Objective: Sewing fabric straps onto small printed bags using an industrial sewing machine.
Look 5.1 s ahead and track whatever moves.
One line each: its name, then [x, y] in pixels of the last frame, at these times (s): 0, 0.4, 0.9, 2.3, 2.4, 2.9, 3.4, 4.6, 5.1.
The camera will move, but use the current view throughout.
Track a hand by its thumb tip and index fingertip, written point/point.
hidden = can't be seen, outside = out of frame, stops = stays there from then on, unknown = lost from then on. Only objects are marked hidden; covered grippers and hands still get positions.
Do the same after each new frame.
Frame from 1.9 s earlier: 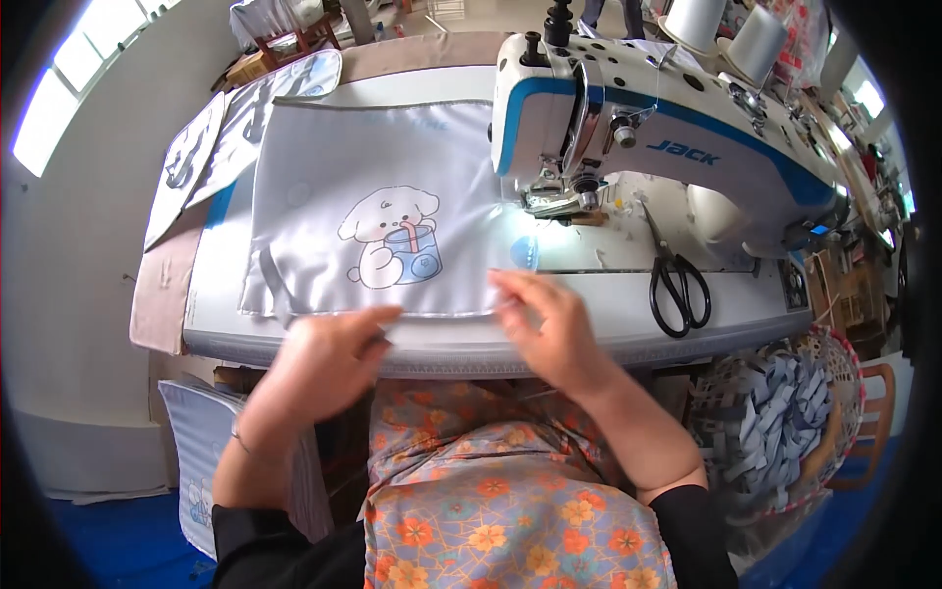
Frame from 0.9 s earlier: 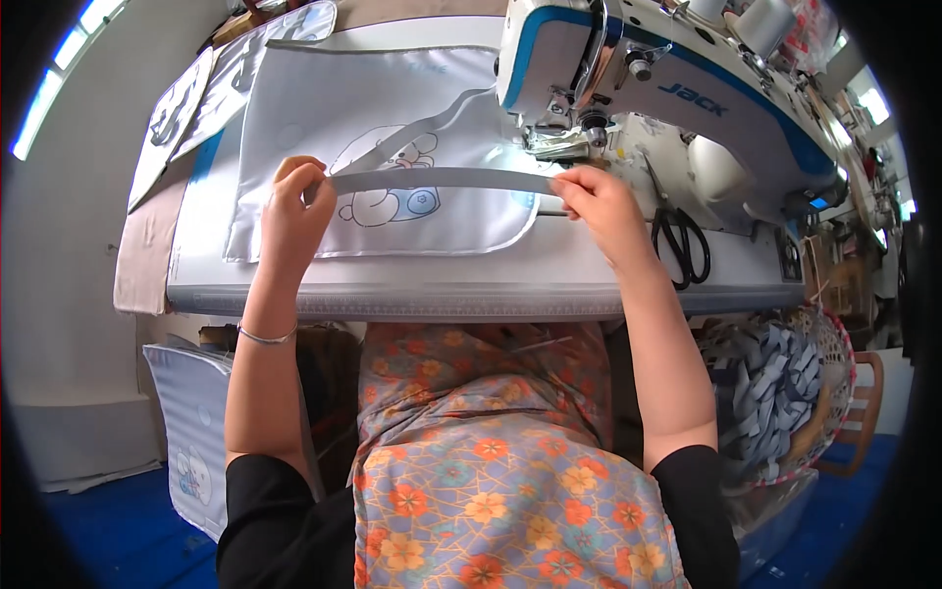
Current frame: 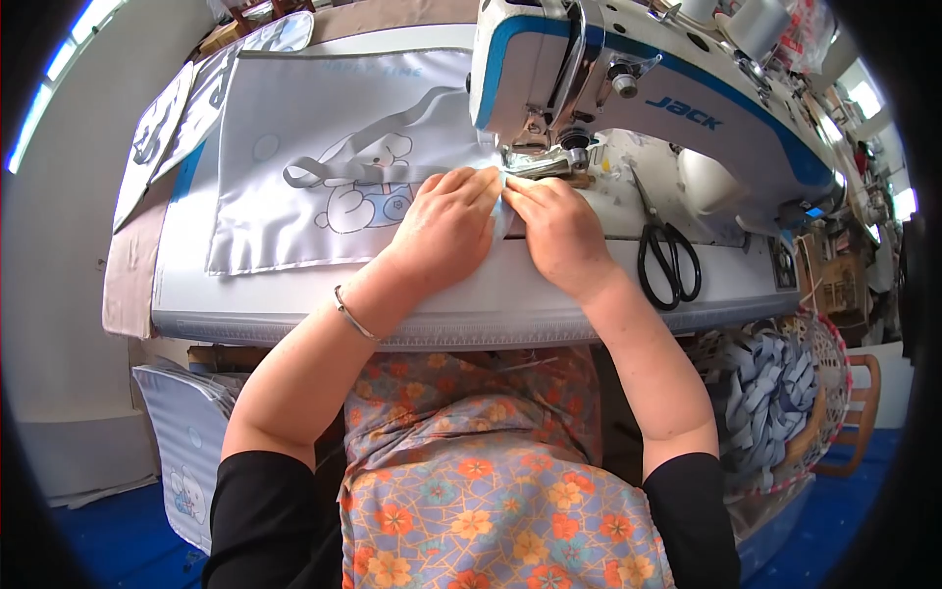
pale grey dog-print bag panel: [353, 155] [353, 147] [333, 205] [374, 222] [373, 212] [371, 167] [354, 142] [374, 96] [374, 96]
grey fabric strap: [299, 172] [371, 97] stops
pale grey dog-print bag panel: [180, 449] [180, 449] [180, 449] [180, 449] [180, 449] [180, 449] [180, 449] [318, 344] [374, 314]
left hand: [484, 220]/[497, 184] [318, 241]/[341, 201] [336, 340]/[354, 304] [477, 366]/[492, 325] [486, 344]/[496, 308] [493, 278]/[505, 245] [450, 282]/[464, 249] [414, 229]/[418, 222] [502, 209]/[505, 190]
right hand: [528, 213]/[508, 191] [525, 215]/[505, 191] [522, 218]/[500, 190] [519, 227]/[499, 212] [520, 236]/[501, 219] [527, 242]/[509, 222] [515, 219]/[505, 207] [494, 297]/[464, 259] [503, 327]/[479, 308]

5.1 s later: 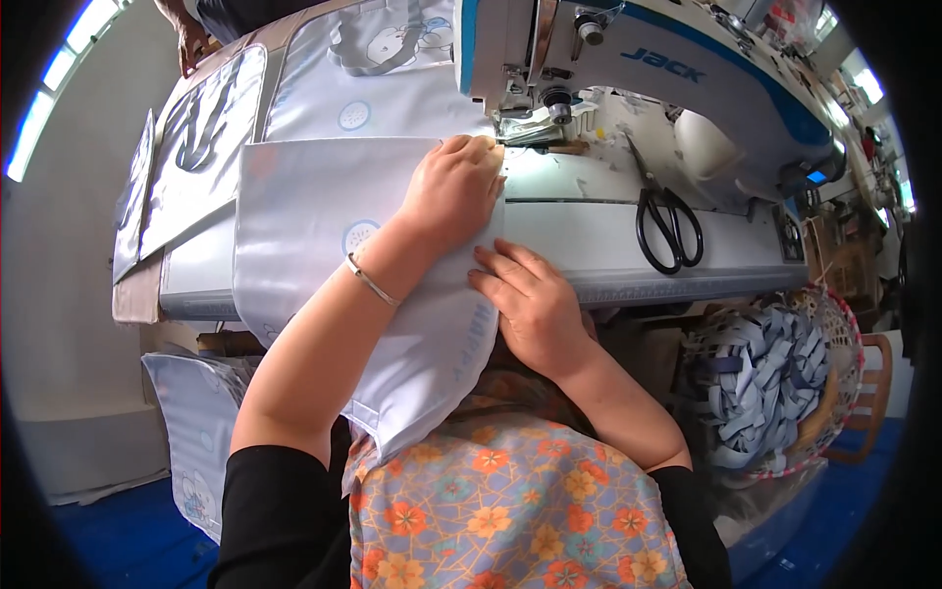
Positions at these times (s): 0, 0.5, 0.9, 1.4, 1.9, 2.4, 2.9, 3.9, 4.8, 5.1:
pale grey dog-print bag panel: [368, 280] [372, 264] [373, 260] [374, 251] [381, 216] [365, 163] [335, 141] [332, 123] stops
left hand: [497, 179]/[499, 160] [498, 182]/[496, 154] [496, 184]/[498, 151] [466, 286]/[470, 226] [383, 373]/[393, 298] [346, 262]/[367, 223] [341, 236]/[363, 192] [371, 236]/[382, 189] stops
right hand: [501, 294]/[475, 275] [502, 292]/[481, 273] [513, 279]/[492, 262] [524, 276]/[506, 250] [529, 266]/[508, 242] [521, 240]/[503, 218] [509, 210]/[494, 191] [522, 213]/[508, 195] [517, 213]/[504, 194] unknown

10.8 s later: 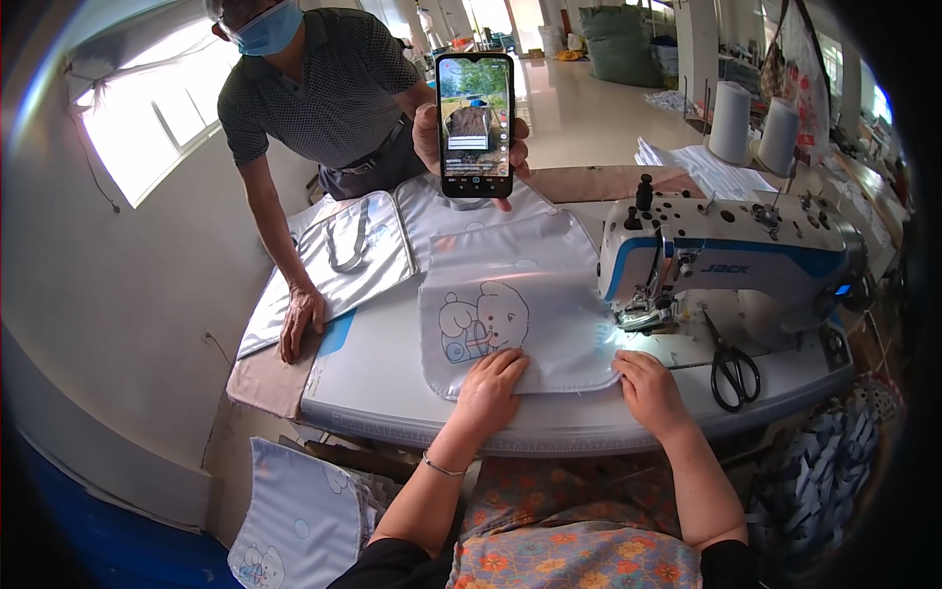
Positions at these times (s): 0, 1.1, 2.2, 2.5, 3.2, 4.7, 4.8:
pale grey dog-print bag panel: [512, 305] [513, 304] [514, 308] [518, 315] [527, 320] [544, 371] [547, 369]
left hand: [509, 391]/[524, 357] [512, 392]/[525, 357] [510, 390]/[524, 356] [511, 395]/[527, 362] [466, 385]/[487, 362] [588, 415]/[605, 379] [575, 412]/[592, 376]
right hand: [625, 377]/[618, 365] [625, 377]/[618, 365] [623, 374]/[617, 361] [625, 379]/[619, 367] [630, 370]/[617, 359] [622, 398]/[612, 379] [631, 403]/[623, 383]

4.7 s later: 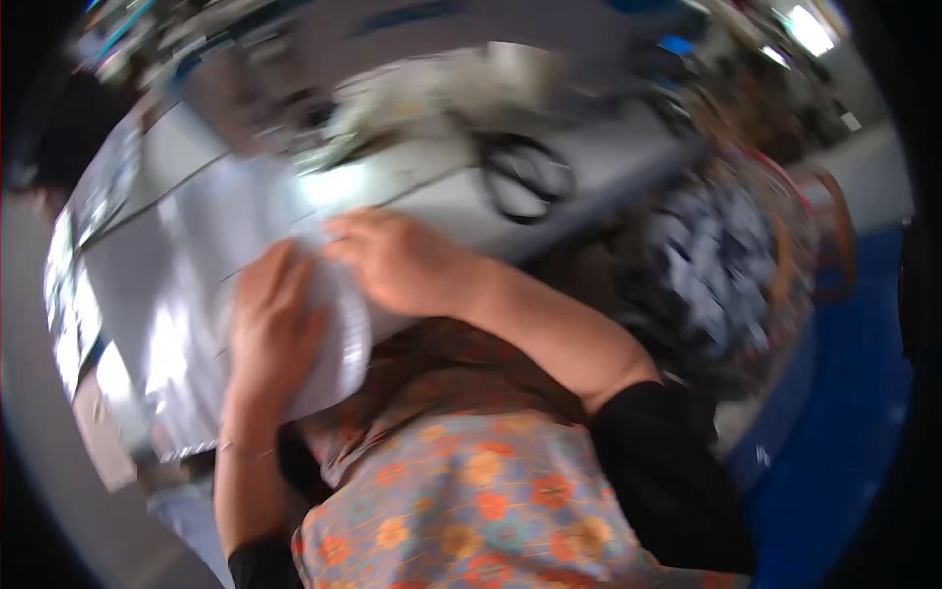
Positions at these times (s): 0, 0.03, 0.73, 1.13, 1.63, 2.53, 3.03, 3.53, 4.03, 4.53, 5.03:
pale grey dog-print bag panel: [221, 302] [220, 298] [213, 280] [204, 289] [202, 304] [202, 304] [206, 306] [213, 306] [218, 294] [228, 272] [205, 245]
grey fabric strap: hidden hidden [765, 228] [829, 243] [647, 165] [151, 246] [152, 257] [155, 258] [155, 252] [166, 210] [193, 263]
left hand: [333, 301]/[326, 247] [313, 306]/[308, 252] [265, 297]/[274, 257] [265, 293]/[272, 257] [498, 336]/[483, 211] [257, 226]/[262, 209] [316, 221]/[313, 194] [321, 221]/[314, 199] [321, 212]/[312, 180] [201, 224]/[199, 195] [196, 278]/[194, 243]
right hand: [360, 260]/[332, 245] [375, 263]/[347, 245] [738, 226]/[744, 218] [845, 200]/[840, 188] [681, 230]/[656, 200] [322, 185]/[333, 182] [340, 169]/[331, 166] [346, 181]/[326, 171] [347, 190]/[330, 182] [354, 216]/[333, 207] [358, 219]/[330, 210]

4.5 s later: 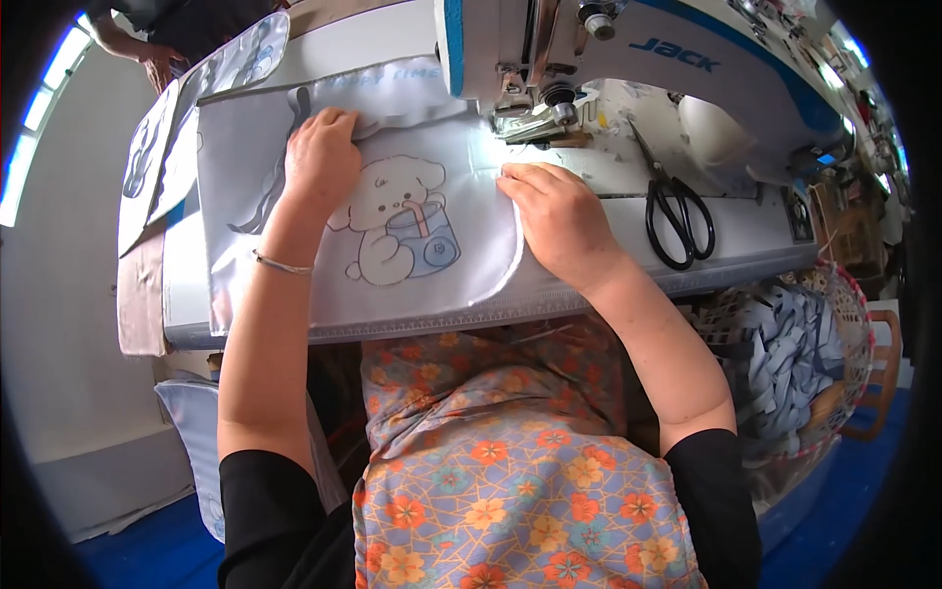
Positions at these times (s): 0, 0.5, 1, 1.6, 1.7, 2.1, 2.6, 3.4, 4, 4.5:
pale grey dog-print bag panel: [361, 199] [354, 163] [343, 168] [343, 168] [343, 168] [349, 170] [346, 153] [342, 236] [381, 244] [381, 208]
grey fabric strap: [306, 115] [328, 176] [386, 242] [267, 179] [315, 162] [302, 163] [299, 142] stops
left hand: [346, 142]/[353, 114] [337, 191]/[350, 156] [368, 241]/[375, 183] [267, 186]/[259, 150] [327, 173]/[327, 136] [489, 196]/[496, 169] [455, 211]/[465, 166] [377, 378]/[399, 346] [472, 345]/[485, 316] [487, 323]/[496, 280]
right hand: [521, 199]/[505, 182] [526, 203]/[503, 184] [451, 339]/[430, 275] [519, 164]/[518, 169] [506, 161]/[511, 167] [521, 175]/[506, 161] [522, 182]/[498, 161] [517, 185]/[493, 163] [520, 256]/[503, 246] [533, 255]/[511, 237]

